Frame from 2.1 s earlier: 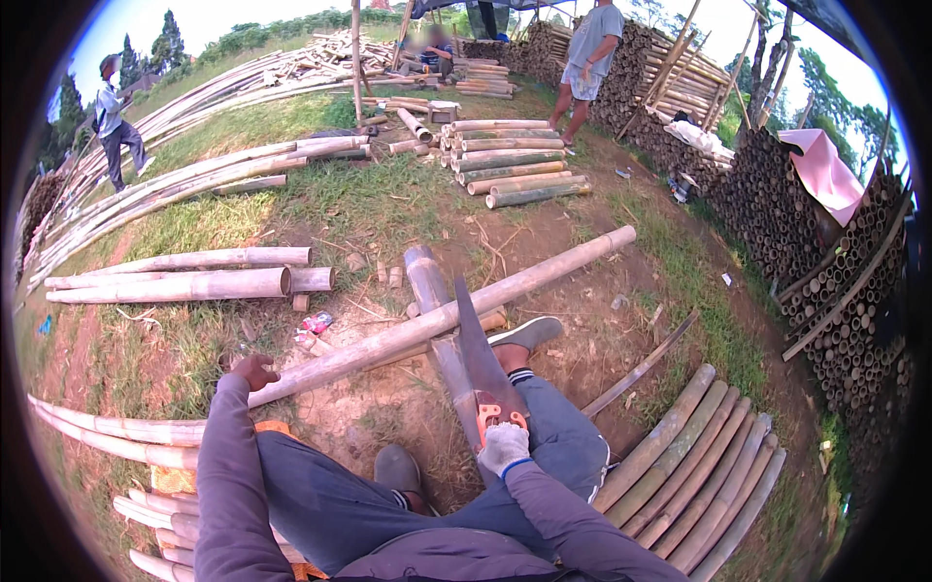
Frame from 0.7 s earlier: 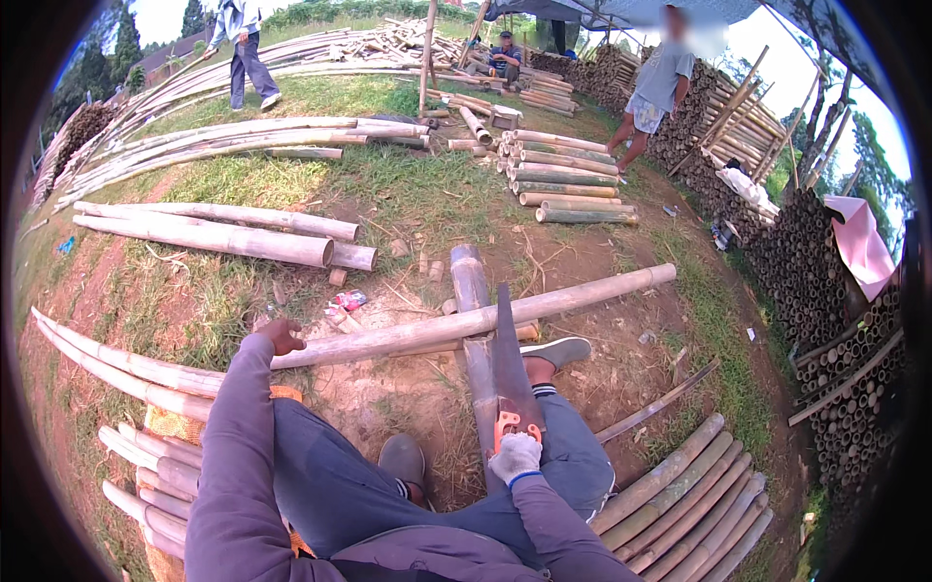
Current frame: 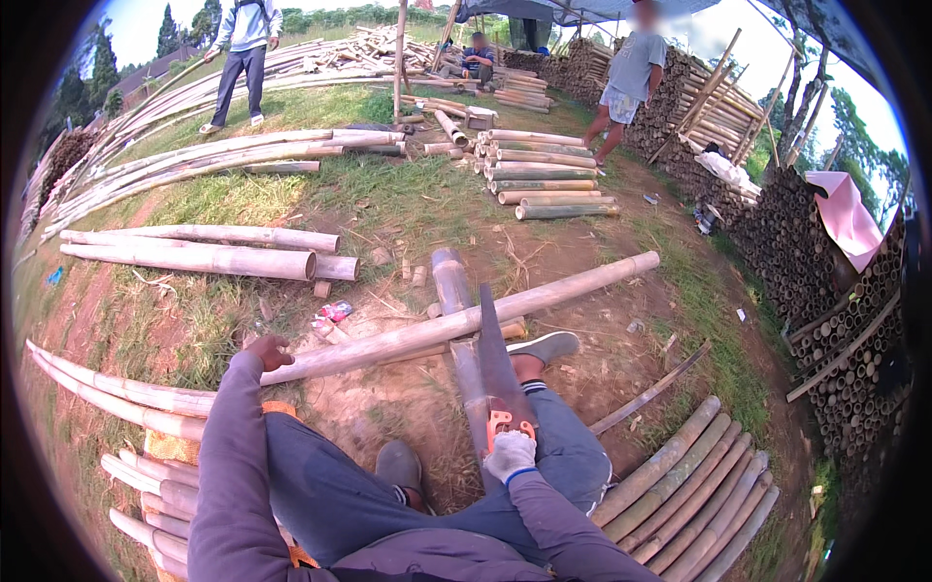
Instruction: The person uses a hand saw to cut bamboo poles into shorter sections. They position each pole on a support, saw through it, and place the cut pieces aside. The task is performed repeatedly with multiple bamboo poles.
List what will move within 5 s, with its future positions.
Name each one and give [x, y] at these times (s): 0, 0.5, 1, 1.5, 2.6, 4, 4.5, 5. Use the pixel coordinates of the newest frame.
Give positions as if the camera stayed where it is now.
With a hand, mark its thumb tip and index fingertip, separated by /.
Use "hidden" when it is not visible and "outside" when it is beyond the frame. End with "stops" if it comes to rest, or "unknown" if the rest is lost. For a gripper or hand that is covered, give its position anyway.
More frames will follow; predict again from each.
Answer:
left hand: [293, 361]/[285, 344] [299, 362]/[292, 343] [297, 363]/[289, 345] [287, 362]/[280, 345] [278, 401]/[285, 390] [318, 392]/[342, 388] [370, 380]/[363, 343] [371, 385]/[365, 344]
right hand: [483, 453]/[502, 442] [487, 452]/[507, 444] [485, 452]/[502, 446] [482, 455]/[494, 447] [487, 456]/[496, 448] [492, 456]/[499, 452] [487, 459]/[502, 461] [491, 460]/[504, 460]

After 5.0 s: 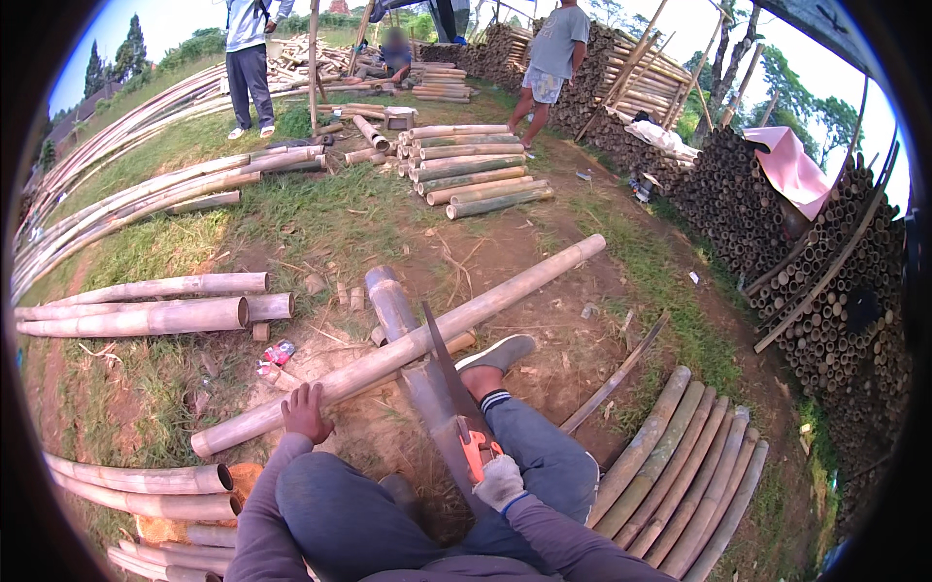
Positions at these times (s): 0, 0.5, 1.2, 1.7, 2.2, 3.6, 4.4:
hand saw with orange handle: [456, 396] [455, 393] [450, 398] [440, 401] [428, 396] [411, 395] [405, 398]
pale bamboo pole: [412, 345] [412, 345] [412, 345] [386, 359] [380, 362] [372, 365] [371, 366]
left hand: [331, 426]/[315, 384] [313, 419]/[295, 377] [302, 407]/[298, 375] [303, 421]/[300, 388] stops
right hand: [471, 478]/[484, 475] [471, 471]/[490, 473] [466, 488]/[481, 479] [459, 466]/[468, 458] [453, 454]/[469, 442] [445, 439]/[456, 418] [436, 441]/[448, 419]

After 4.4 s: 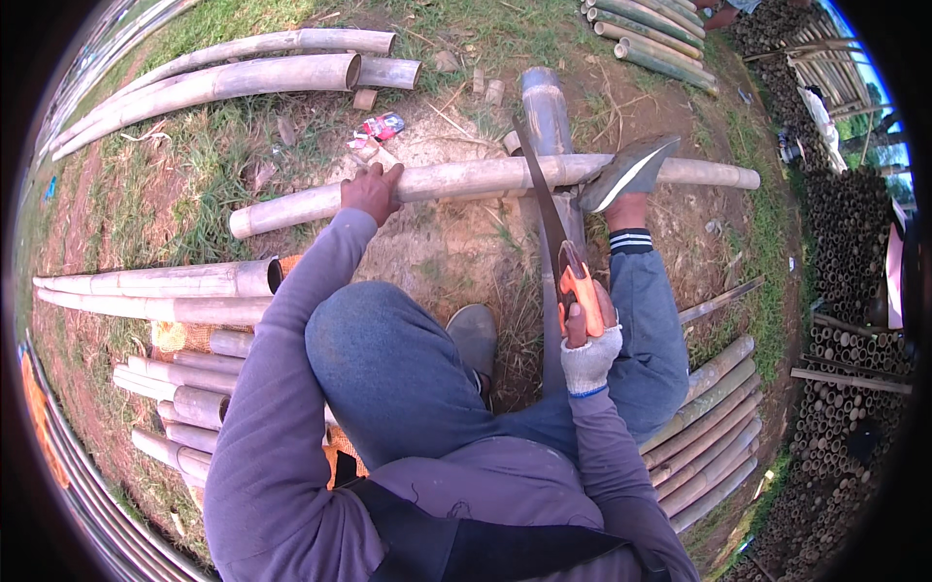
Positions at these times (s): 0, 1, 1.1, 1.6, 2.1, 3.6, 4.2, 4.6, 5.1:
hand saw with orange handle: [556, 236] [555, 242] [556, 244] [546, 191] [545, 196] [579, 199] [584, 209] [579, 206] [586, 246]
pale bamboo pole: [502, 175] [503, 173] [504, 175] [513, 172] [512, 173] [524, 169] [514, 165] [511, 166] [504, 167]
left hand: [395, 209]/[398, 169] [395, 208]/[396, 170] [396, 209]/[397, 171] [399, 205]/[395, 171] [399, 209]/[395, 174] [395, 197]/[396, 141] [387, 184]/[403, 142] [387, 190]/[403, 144] [385, 188]/[399, 150]
right hand: [576, 304]/[592, 282] [574, 315]/[589, 291] [576, 313]/[589, 290] [554, 243]/[569, 227] [552, 240]/[566, 230] [597, 237]/[599, 222] [606, 255]/[607, 237] [600, 265]/[601, 249] [613, 307]/[612, 287]

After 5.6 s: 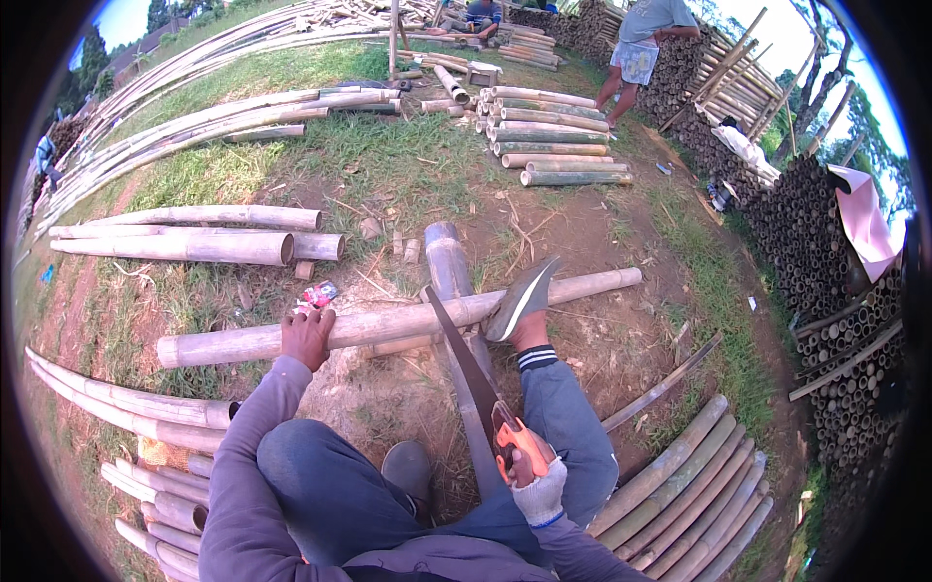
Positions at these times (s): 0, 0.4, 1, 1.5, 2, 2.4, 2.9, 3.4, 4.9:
hand saw with orange handle: [484, 393] [466, 366] [477, 391] [469, 373] [458, 346] [453, 318] [461, 325] [453, 313] [457, 337]
right hand: [512, 443]/[514, 424] [494, 412]/[498, 395] [506, 437]/[509, 420] [498, 418]/[500, 404] [487, 385]/[491, 371] [478, 360]/[482, 353] [481, 365]/[486, 355] [475, 342]/[479, 350] [485, 377]/[502, 360]

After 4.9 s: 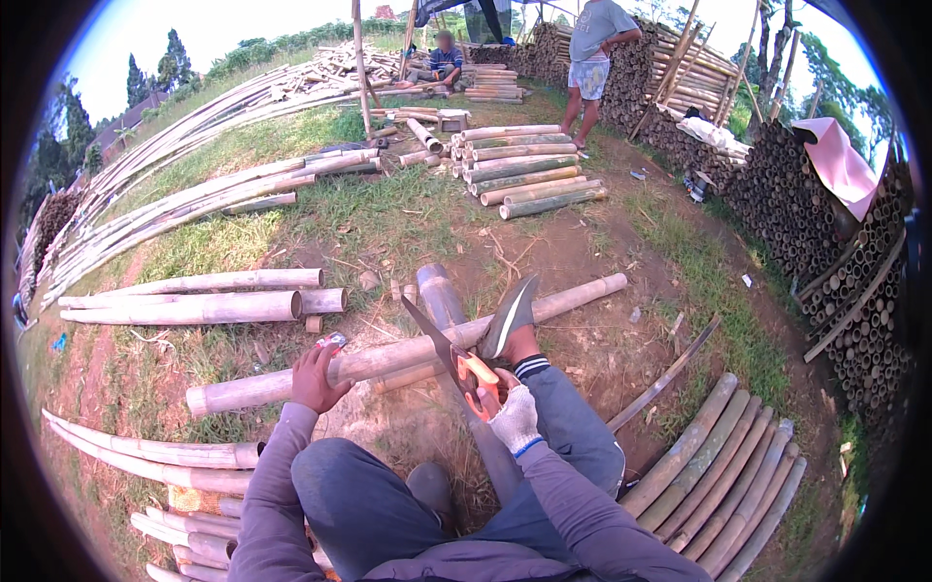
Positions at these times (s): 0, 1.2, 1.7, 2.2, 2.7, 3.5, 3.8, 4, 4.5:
hand saw with orange handle: [453, 359] [458, 364] [458, 364] [456, 364] [449, 356] [450, 342] [481, 404] [447, 344] [451, 353]
pale bamboo pole: [422, 349] [428, 373] [424, 350] [423, 349] [410, 353] stops
left hand: [349, 388]/[330, 348] [296, 463]/[326, 432] [338, 401]/[328, 350] [330, 397]/[322, 355] [325, 394]/[321, 365] stops
right hand: [482, 389]/[497, 373] [537, 429]/[551, 406] [540, 424]/[554, 399] [502, 398]/[509, 378] [481, 380]/[487, 375] [471, 356]/[483, 362] [524, 439]/[526, 439] [474, 368]/[486, 370] [480, 387]/[490, 388]

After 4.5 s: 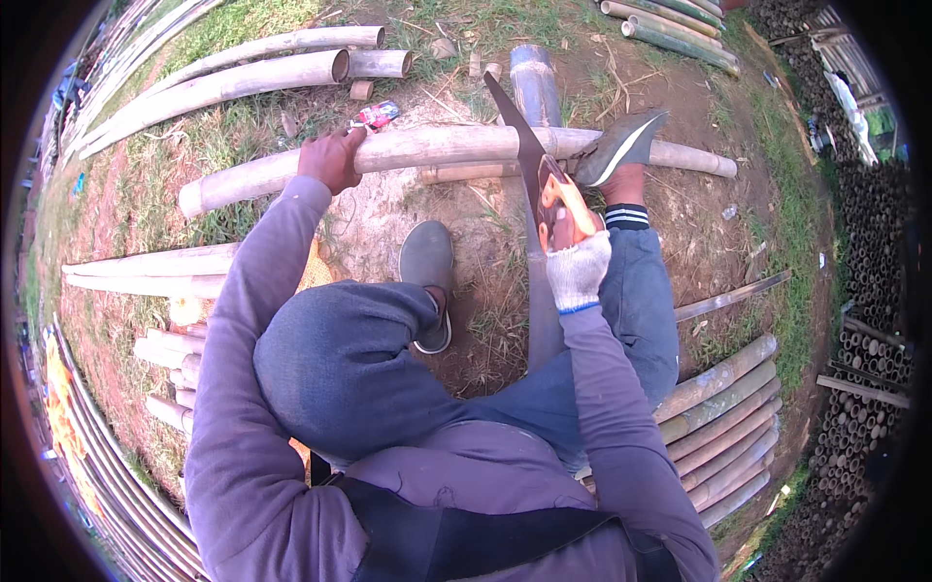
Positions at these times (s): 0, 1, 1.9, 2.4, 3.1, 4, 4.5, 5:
hand saw with orange handle: [534, 163] [535, 216] [543, 245] [536, 225] [536, 231] [534, 225] [530, 217] [531, 196]
right hand: [559, 220]/[568, 224] [568, 280]/[572, 277] [571, 298]/[573, 296] [566, 281]/[569, 282] [566, 289]/[570, 288] [555, 277]/[556, 275] [549, 272]/[558, 268] [546, 250]/[548, 252]

